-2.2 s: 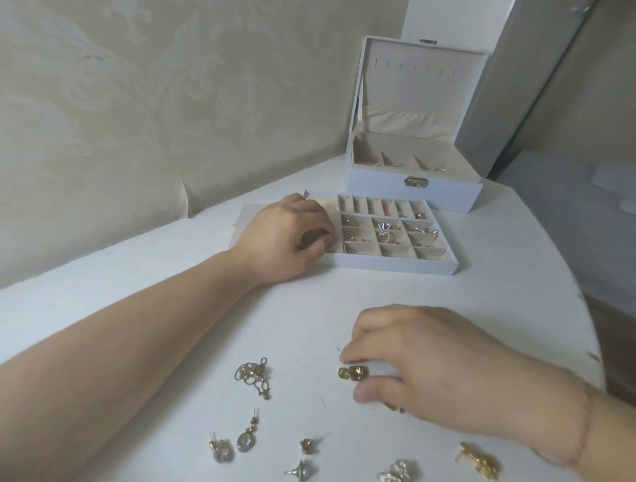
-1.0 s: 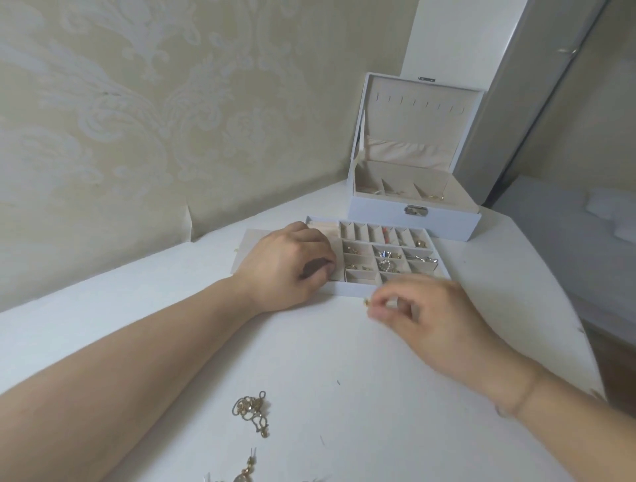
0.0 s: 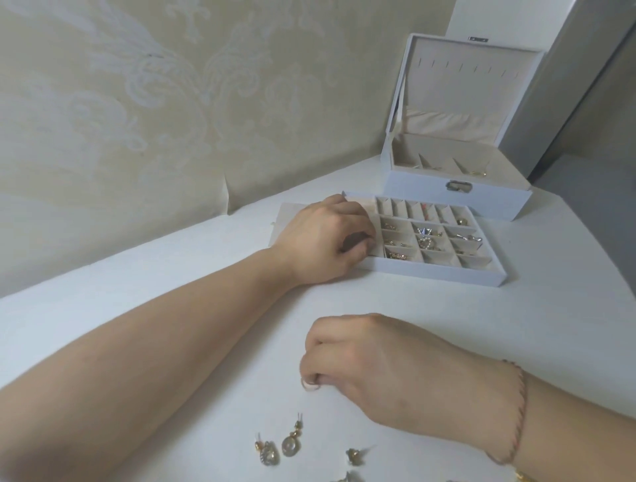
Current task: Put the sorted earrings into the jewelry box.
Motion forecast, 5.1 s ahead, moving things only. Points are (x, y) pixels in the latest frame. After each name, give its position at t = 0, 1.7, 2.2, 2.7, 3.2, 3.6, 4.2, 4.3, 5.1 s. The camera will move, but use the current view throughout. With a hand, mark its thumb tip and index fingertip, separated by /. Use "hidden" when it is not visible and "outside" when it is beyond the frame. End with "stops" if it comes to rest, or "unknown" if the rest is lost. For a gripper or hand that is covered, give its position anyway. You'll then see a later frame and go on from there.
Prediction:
gold chain earrings: (310, 384) (446, 249) (435, 261) stops
pair of oval drop earrings: (279, 446) (279, 446) (279, 446) (334, 395) (423, 339) (485, 258) (476, 264) stops
white flower earrings: outside outside outside outside outside outside outside outside (489, 295)
right hand: (323, 376)/(310, 388) (450, 248)/(442, 245) unknown

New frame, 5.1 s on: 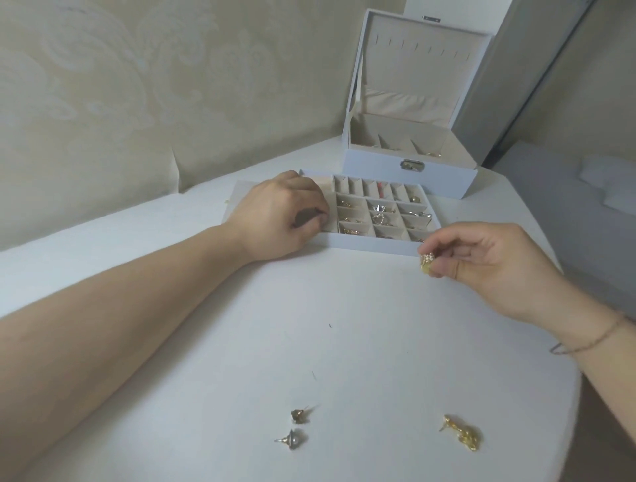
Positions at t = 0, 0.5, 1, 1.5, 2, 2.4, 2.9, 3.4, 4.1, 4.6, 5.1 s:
white flower earrings: (427, 262) (383, 175) (366, 189) stops
long gold earrings: (461, 432) (458, 431) (456, 429) (453, 428) (393, 199) (355, 186) stops
pair of small stud earrings: (294, 427) (294, 427) (294, 427) (294, 427) (294, 427) (294, 427) (294, 427) (346, 230) hidden hidden hidden
left hand: (321, 216)/(323, 220) (321, 217)/(324, 221) (317, 216)/(320, 219) (321, 217)/(322, 220) (320, 217)/(323, 222) (320, 215)/(323, 220) (317, 216)/(320, 219) (319, 220)/(320, 221) (246, 153)/(250, 159) (349, 208)/(355, 189) (353, 234)/(353, 214)
right hand: (427, 270)/(423, 262) (387, 178)/(379, 168) (402, 183)/(391, 177) (459, 464)/(449, 441) (386, 203)/(385, 204) (357, 170)/(357, 178) (302, 405)/(270, 379) (348, 235)/(338, 230) (389, 163)/(371, 163) (480, 183)/(450, 187) (420, 230)/(416, 209)

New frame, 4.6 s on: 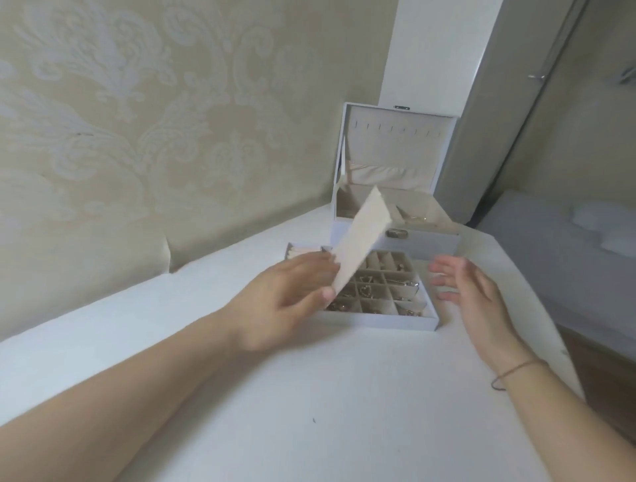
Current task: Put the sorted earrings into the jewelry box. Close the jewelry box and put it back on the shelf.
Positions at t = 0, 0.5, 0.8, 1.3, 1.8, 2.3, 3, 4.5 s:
white jewelry box: (394, 201) (394, 201) (394, 201) (394, 201) (394, 201) (394, 201) (394, 201) (418, 296)
compartment tray with flap: (358, 288) (356, 288) (355, 287) (366, 285) (426, 195) (398, 203) (398, 212) (420, 309)
left hand: (331, 290)/(339, 265) (340, 311)/(341, 288) (344, 317)/(341, 283) (346, 323)/(308, 253) (401, 219)/(356, 170) (381, 214)/(355, 189) (387, 227)/(354, 221) (300, 217)/(317, 233)
right hand: (459, 258)/(433, 258) (409, 300)/(403, 278) (400, 305)/(404, 285) (394, 322)/(418, 261) (469, 223)/(472, 186) (425, 220)/(440, 196) (421, 238)/(435, 219) (626, 262)/(535, 246)

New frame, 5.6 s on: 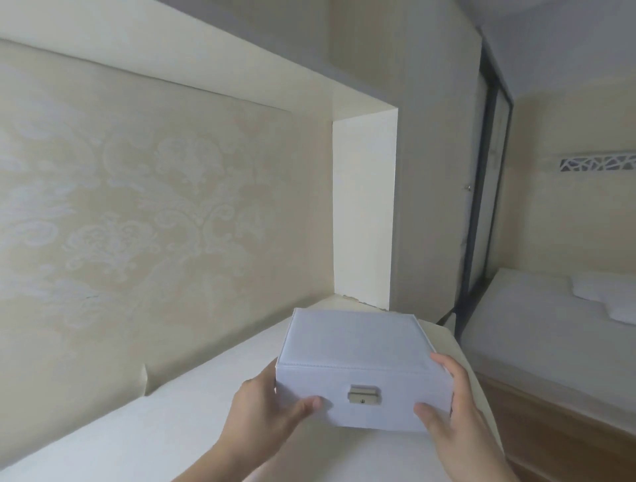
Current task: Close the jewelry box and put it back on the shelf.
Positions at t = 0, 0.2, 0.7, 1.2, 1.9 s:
white jewelry box: (362, 370) (398, 300) (482, 15) outside outside
left hand: (328, 397)/(309, 368) (364, 334)/(327, 270) (406, 62)/outside outside (227, 2)/outside
right hand: (412, 405)/(425, 360) (430, 341)/(459, 292) (524, 74)/(557, 14) outside (315, 12)/(327, 21)

